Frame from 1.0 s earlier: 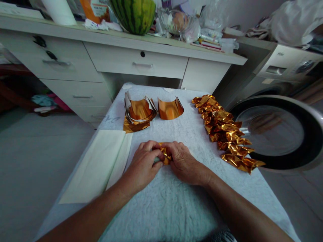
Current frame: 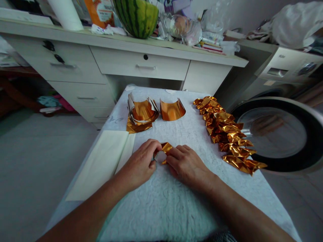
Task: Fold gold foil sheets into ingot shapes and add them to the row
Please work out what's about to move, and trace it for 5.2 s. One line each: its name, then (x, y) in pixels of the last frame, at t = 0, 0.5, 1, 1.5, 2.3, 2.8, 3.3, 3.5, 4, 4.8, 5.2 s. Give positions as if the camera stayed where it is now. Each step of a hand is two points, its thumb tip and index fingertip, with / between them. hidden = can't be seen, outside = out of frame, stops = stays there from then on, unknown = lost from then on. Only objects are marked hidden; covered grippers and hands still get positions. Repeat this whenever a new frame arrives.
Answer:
left hand: (150, 163)/(161, 154) (155, 154)/(159, 155) (160, 158)/(163, 160) (161, 160)/(162, 165) (159, 158)/(160, 159) (160, 156)/(159, 158) (158, 154)/(155, 157) (159, 154)/(155, 157) (157, 154)/(153, 158) (151, 154)/(155, 155) (149, 154)/(155, 154)
right hand: (168, 163)/(167, 163) (175, 158)/(174, 162) (175, 164)/(172, 160) (176, 161)/(172, 162) (175, 156)/(170, 157) (175, 154)/(173, 156) (172, 152)/(174, 156) (171, 151)/(175, 156) (170, 151)/(176, 156) (169, 150)/(166, 153) (160, 156)/(165, 155)

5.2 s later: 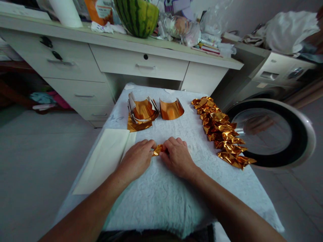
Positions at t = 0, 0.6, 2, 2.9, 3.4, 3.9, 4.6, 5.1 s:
small folded gold foil sheet: (158, 150) (158, 149) (163, 150) (164, 148) (167, 154) stops
left hand: (150, 152)/(155, 152) (153, 151)/(156, 150) (153, 153)/(162, 150) (154, 155)/(158, 151) (162, 156)/(170, 151) (162, 159)/(169, 154) (162, 159)/(171, 154) (168, 156)/(169, 156)
right hand: (160, 153)/(164, 152) (157, 152)/(164, 150) (176, 151)/(174, 140) (177, 154)/(173, 152) (175, 154)/(173, 155) (174, 156)/(172, 155) (174, 153)/(172, 154) (174, 154)/(172, 152)

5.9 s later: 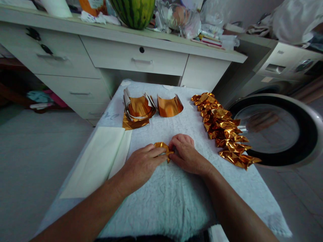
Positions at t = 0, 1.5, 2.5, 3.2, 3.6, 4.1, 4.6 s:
left hand: (163, 160)/(168, 158) (154, 165)/(170, 154) (150, 156)/(156, 151) (154, 153)/(157, 155) (154, 152)/(154, 156) (153, 149)/(151, 153) (153, 148)/(152, 152)
right hand: (170, 155)/(170, 151) (172, 159)/(168, 157) (174, 154)/(170, 155) (173, 151)/(169, 150) (168, 152)/(166, 154) (167, 147)/(167, 150) (168, 144)/(168, 149)

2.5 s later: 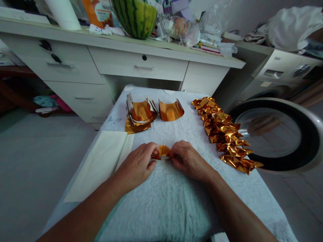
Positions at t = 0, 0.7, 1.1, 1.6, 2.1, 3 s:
left hand: (152, 161)/(157, 155) (155, 157)/(158, 159) (156, 156)/(155, 160) (154, 153)/(152, 157) (155, 152)/(153, 156) (151, 153)/(153, 152)
right hand: (175, 158)/(172, 159) (174, 155)/(171, 154) (170, 156)/(168, 158) (168, 151)/(168, 154) (169, 148)/(170, 153) (164, 148)/(171, 151)

